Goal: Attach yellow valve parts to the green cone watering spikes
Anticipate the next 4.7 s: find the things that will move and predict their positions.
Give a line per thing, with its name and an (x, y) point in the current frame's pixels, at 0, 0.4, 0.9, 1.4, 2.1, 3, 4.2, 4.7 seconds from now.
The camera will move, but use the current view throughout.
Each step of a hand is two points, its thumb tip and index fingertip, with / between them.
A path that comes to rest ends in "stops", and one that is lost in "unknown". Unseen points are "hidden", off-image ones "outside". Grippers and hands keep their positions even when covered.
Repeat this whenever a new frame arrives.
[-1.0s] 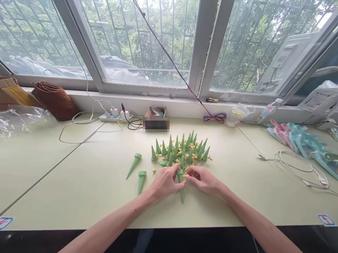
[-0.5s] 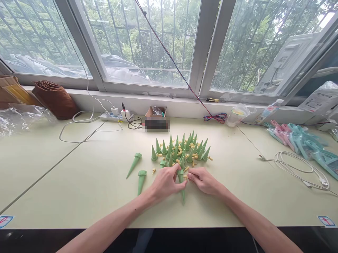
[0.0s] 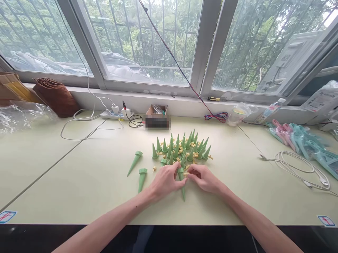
green cone watering spike: (182, 180) (182, 180) (182, 180) (182, 180) (188, 176) (184, 159) stops
green cone watering spike: (135, 162) (135, 162) (135, 162) (135, 162) (135, 162) (141, 154) (137, 155) (176, 166)
left hand: (184, 178)/(180, 174) (184, 179)/(180, 175) (185, 178)/(180, 174) (184, 179)/(180, 175) (190, 192)/(190, 175) (147, 149)/(138, 160) (141, 157)/(140, 153) (177, 170)/(178, 161)
right hand: (188, 175)/(191, 178) (189, 172)/(197, 179) (188, 174)/(191, 178) (189, 173)/(194, 180) (191, 167)/(195, 176) (189, 168)/(194, 179) (189, 168)/(195, 179) (193, 165)/(192, 165)

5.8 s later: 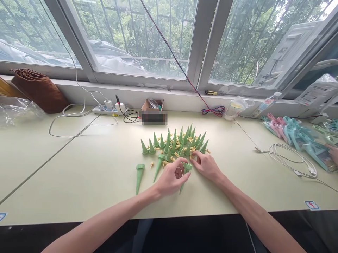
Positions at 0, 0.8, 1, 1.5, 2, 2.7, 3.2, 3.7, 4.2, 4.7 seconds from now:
small yellow valve: hidden (191, 157) (190, 157) (189, 164) stops
left hand: (191, 174)/(189, 166) (191, 174)/(189, 168) (191, 172)/(186, 166) (190, 170)/(183, 162) (191, 171)/(183, 163) (190, 171)/(184, 163) (189, 173)/(184, 164) (187, 172)/(184, 165) (190, 177)/(186, 166) (188, 174)/(187, 162)
right hand: (192, 159)/(192, 158) (192, 158)/(192, 162) (194, 157)/(194, 163) (194, 163)/(195, 171) (192, 165)/(192, 171) (191, 166)/(190, 172) (190, 166)/(194, 175) (186, 173)/(185, 168) (189, 168)/(191, 176) (191, 162)/(199, 172)

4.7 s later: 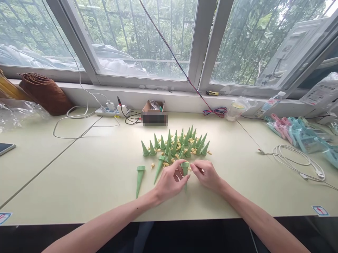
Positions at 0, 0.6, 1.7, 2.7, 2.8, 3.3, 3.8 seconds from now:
left hand: (189, 176)/(188, 163) (185, 169)/(183, 161) (188, 175)/(187, 164) (187, 167)/(185, 161) (187, 167)/(186, 162) (187, 170)/(187, 164) (188, 178)/(190, 167)
right hand: (192, 164)/(200, 174) (190, 169)/(187, 165) (190, 169)/(192, 176) (190, 173)/(188, 168) (190, 173)/(188, 169) (191, 171)/(190, 174) (193, 166)/(198, 176)

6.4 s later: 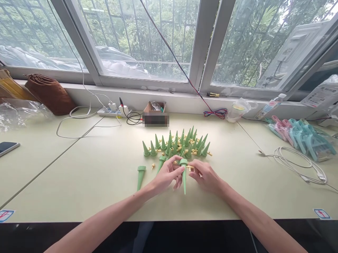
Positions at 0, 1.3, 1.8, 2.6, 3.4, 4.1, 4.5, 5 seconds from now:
small yellow valve: (191, 168) (189, 171) (188, 169) (189, 168) (189, 175) (189, 167) (189, 170) (190, 170)
left hand: (186, 166)/(185, 164) (187, 174)/(190, 167) (187, 170)/(187, 165) (188, 168)/(186, 165) (188, 176)/(190, 169) (187, 166)/(186, 163) (188, 170)/(188, 164) (188, 172)/(188, 165)
right hand: (190, 173)/(188, 170) (189, 171)/(193, 181) (188, 168)/(194, 177) (189, 171)/(194, 178) (188, 176)/(198, 183) (189, 169)/(193, 176) (191, 168)/(193, 177) (191, 166)/(196, 176)

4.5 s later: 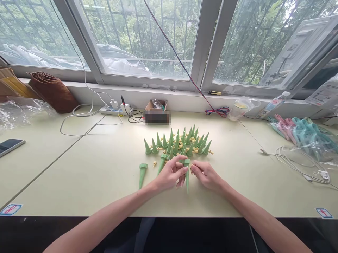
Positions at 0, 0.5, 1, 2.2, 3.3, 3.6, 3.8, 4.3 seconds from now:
right hand: (192, 166)/(194, 175) (192, 163)/(197, 174) (192, 167)/(189, 165) (191, 171)/(194, 178) (190, 168)/(193, 175) (189, 169)/(193, 176) (189, 170)/(195, 178) (190, 175)/(197, 182)

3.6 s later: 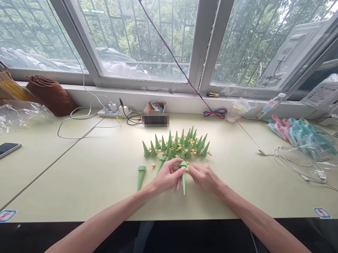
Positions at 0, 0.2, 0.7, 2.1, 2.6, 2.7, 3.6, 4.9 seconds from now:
green cone watering spike: (184, 176) (183, 177) (184, 179) (185, 177) (186, 179) (186, 181) (186, 185) (184, 182)
small yellow valve: (187, 168) (187, 170) (189, 175) (191, 170) (191, 175) (191, 177) stops
left hand: (187, 168)/(187, 164) (187, 170)/(187, 165) (188, 174)/(191, 168) (187, 169)/(190, 167) (190, 173)/(189, 168) (190, 175)/(189, 170) (187, 176)/(188, 177) (174, 161)/(177, 168)
right hand: (188, 171)/(192, 179) (188, 172)/(194, 180) (189, 177)/(196, 184) (195, 157)/(197, 170) (194, 155)/(198, 165) (194, 157)/(197, 165) (191, 162)/(189, 164) (189, 167)/(187, 168)

